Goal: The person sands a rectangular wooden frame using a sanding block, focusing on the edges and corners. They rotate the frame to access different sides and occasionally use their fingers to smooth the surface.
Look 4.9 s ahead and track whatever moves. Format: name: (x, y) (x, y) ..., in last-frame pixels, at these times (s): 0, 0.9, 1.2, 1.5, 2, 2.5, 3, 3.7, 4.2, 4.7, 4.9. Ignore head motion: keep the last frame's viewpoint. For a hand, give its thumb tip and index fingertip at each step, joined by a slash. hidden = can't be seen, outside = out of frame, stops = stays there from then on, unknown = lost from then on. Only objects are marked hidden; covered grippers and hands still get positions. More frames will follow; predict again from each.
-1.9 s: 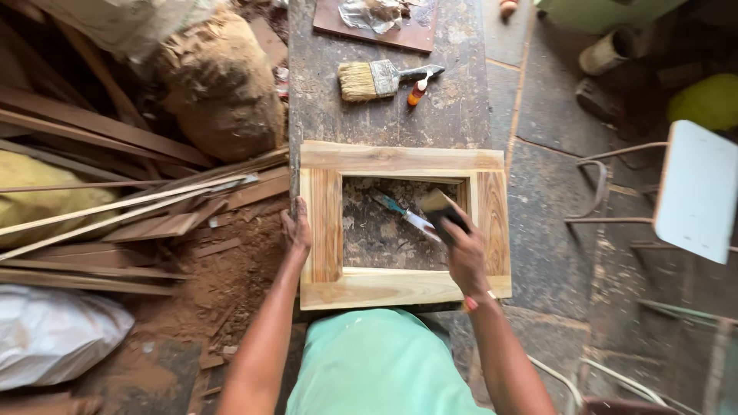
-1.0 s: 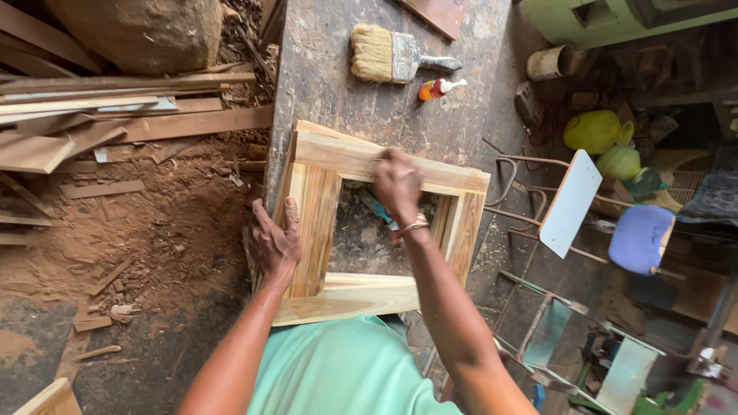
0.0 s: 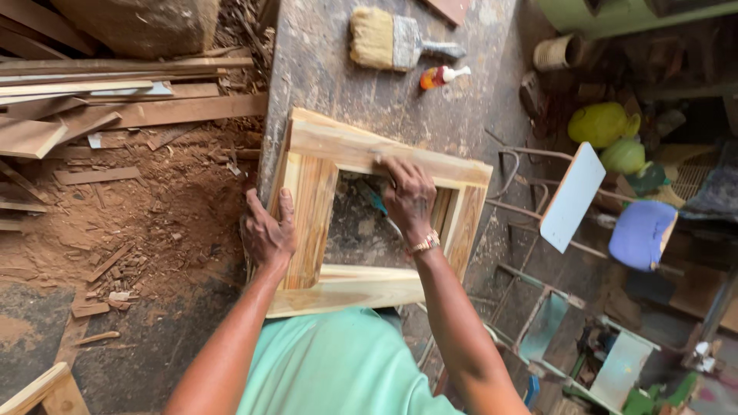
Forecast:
rectangular wooden frame: (377, 219) (381, 225) (380, 225) (380, 225) (360, 203) (442, 274) (421, 267) (374, 237) (456, 219) (443, 244) (415, 237)
flat metal scraper with wood putty: (390, 165) (405, 184) (444, 257) (444, 298) (460, 299) (490, 309) (476, 309) (481, 298) (474, 297) (461, 308) (458, 318)
left hand: (282, 197)/(245, 191) (279, 188)/(241, 181) (273, 173)/(238, 168) (351, 229)/(338, 203) (337, 261)/(361, 228) (421, 294)/(422, 232) (377, 295)/(389, 257) (336, 282)/(365, 256) (476, 201)/(445, 160) (492, 195)/(448, 164) (475, 183)/(438, 156)
right hand: (387, 173)/(380, 156) (406, 191)/(402, 171) (445, 262)/(445, 245) (446, 299)/(448, 285) (464, 301)/(464, 289) (493, 313)/(493, 308) (483, 313)/(482, 303) (488, 303)/(487, 294) (481, 304)/(480, 292) (468, 309)/(466, 292) (465, 318)/(463, 302)

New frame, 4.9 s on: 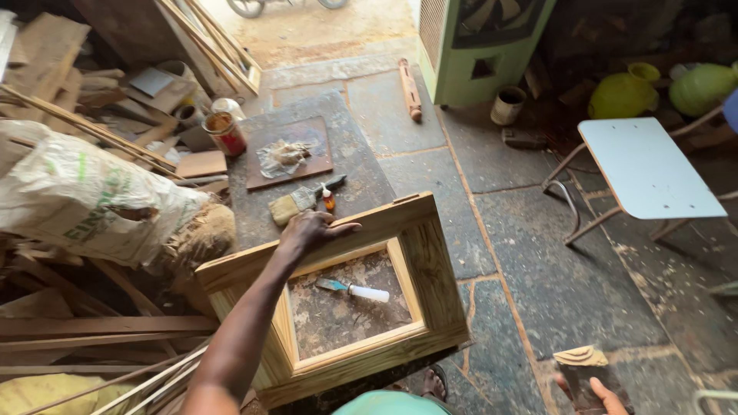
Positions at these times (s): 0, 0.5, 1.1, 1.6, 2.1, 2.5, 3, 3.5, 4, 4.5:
rectangular wooden frame: (340, 294) (345, 301) (344, 295) (340, 294) (331, 307) stops
flat metal scraper with wood putty: (589, 376) (585, 414) (518, 350) (463, 351) (453, 359) (393, 377) (391, 377) (383, 377) (402, 375) (375, 381)
left hand: (354, 230)/(333, 235) (343, 258)/(334, 240) (354, 343)/(348, 335) (282, 352)/(279, 351) (254, 405)/(263, 412) (261, 385)/(287, 393) (249, 282)/(262, 282) (249, 283)/(256, 290) (253, 289)/(259, 297) (256, 294)/(263, 304)
right hand: (591, 369)/(581, 351) outside/(597, 405) (521, 354)/(520, 334) (463, 354)/(454, 335) (455, 361)/(444, 349) (396, 384)/(387, 367) (403, 390)/(385, 373) (388, 393)/(371, 371) (410, 391)/(392, 374) (386, 402)/(368, 379)

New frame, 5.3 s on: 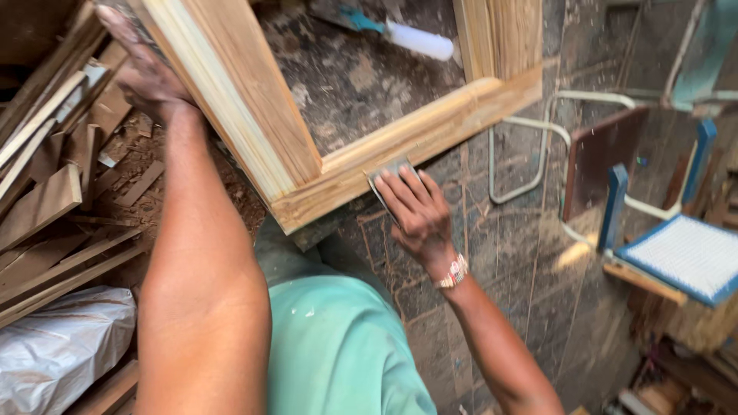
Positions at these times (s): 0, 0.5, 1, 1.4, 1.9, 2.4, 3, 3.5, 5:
flat metal scraper with wood putty: (392, 182) (370, 191) (362, 190) (372, 195) (392, 192) (413, 179) (469, 153) (477, 148) (500, 125)
left hand: (122, 22)/(142, 48) (139, 33)/(136, 50) (103, 10)/(158, 56) (123, 28)/(147, 56) (97, 14)/(148, 44) (102, 3)/(137, 16) (115, 13)/(156, 40) (93, 19)/(151, 44) (93, 6)/(150, 44)
right hand: (405, 202)/(381, 178) (378, 217)/(358, 185) (367, 221)/(349, 192) (372, 218)/(360, 196) (393, 202)/(379, 185) (417, 190)/(401, 175) (479, 166)/(455, 149) (482, 167)/(469, 141) (502, 139)/(489, 118)

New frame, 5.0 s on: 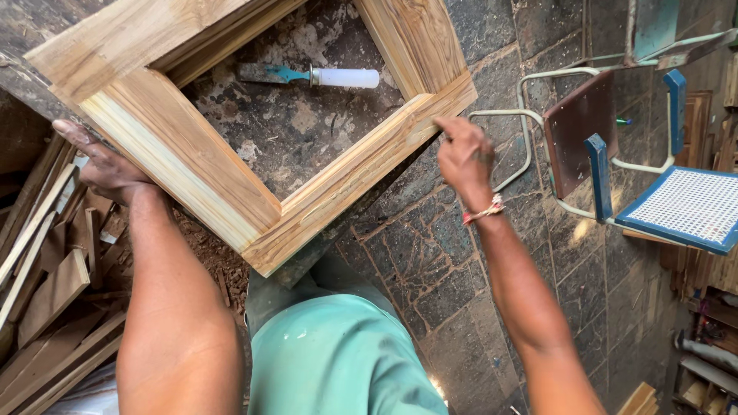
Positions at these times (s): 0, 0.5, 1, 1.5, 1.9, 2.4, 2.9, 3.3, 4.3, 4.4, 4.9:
flat metal scraper with wood putty: (450, 128) (428, 145) (449, 131) (458, 182) (462, 202) (412, 110) (280, 27) (226, 36) (245, 20) (272, 24) (248, 30)
left hand: (52, 118)/(113, 133) (53, 121)/(116, 137) (48, 115)/(106, 138) (53, 116)/(111, 137) (63, 114)/(118, 140) (85, 118)/(140, 144) (107, 128)/(160, 148) (100, 128)/(158, 147) (111, 127)/(167, 149) (110, 126)/(167, 158) (125, 129)/(170, 153)
right hand: (455, 140)/(438, 124) (432, 157)/(418, 145) (458, 139)/(440, 124) (454, 188)/(446, 165) (461, 205)/(465, 180) (429, 118)/(422, 79) (295, 43)/outside (241, 59)/(208, 35) (263, 41)/(226, 16) (279, 20)/(251, 19) (246, 32)/(218, 22)

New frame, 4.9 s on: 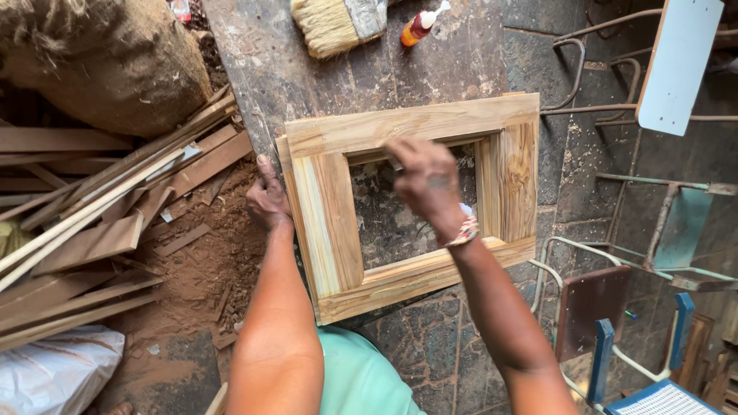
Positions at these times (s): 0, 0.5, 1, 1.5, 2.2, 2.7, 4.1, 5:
flat metal scraper with wood putty: (404, 153) (407, 131) (398, 152) (424, 127) (411, 134) (409, 138) (423, 345) (468, 340)
left hand: (265, 162)/(277, 187) (264, 160)/(279, 188) (267, 160)/(278, 190) (269, 162)/(275, 180) (265, 161)/(278, 185) (266, 158)/(277, 184) (242, 141)/(255, 174) (238, 137)/(251, 172)
right hand: (402, 154)/(388, 141) (403, 150)/(396, 130) (408, 168)/(386, 142) (430, 132)/(415, 122) (409, 148)/(394, 132) (411, 153)/(395, 133) (421, 351)/(422, 326) (466, 344)/(462, 318)

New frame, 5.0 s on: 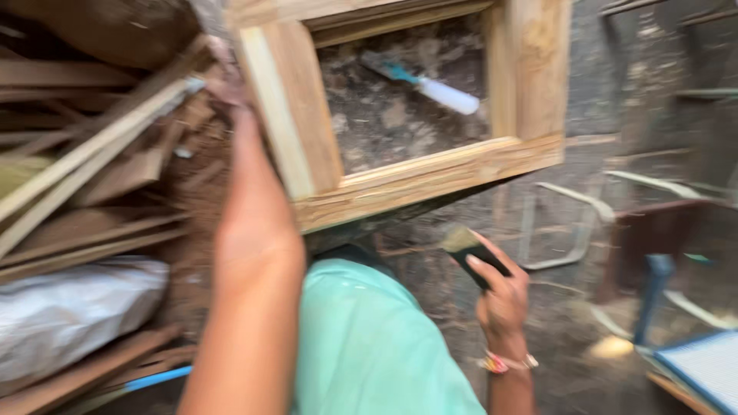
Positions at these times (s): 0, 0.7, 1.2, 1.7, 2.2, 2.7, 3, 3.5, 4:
flat metal scraper with wood putty: (474, 256) (566, 227) (631, 154) (512, 117) (522, 101) (259, 82) (253, 78) (261, 76) (262, 65)
left hand: (212, 35)/(238, 83) (214, 26)/(239, 78) (183, 74)/(184, 91) (524, 143)/(517, 143) (514, 129)/(510, 134) (283, 97)/(287, 104) (275, 90)/(283, 102) (285, 91)/(284, 93) (278, 80)/(287, 93)
right hand: (470, 260)/(469, 234) (562, 231)/(566, 204) (648, 154)/(637, 130) (528, 120)/(526, 93) (556, 121)/(561, 91) (526, 142)/(508, 125) (539, 154)/(513, 134) (544, 134)/(509, 131) (536, 125)/(506, 117)

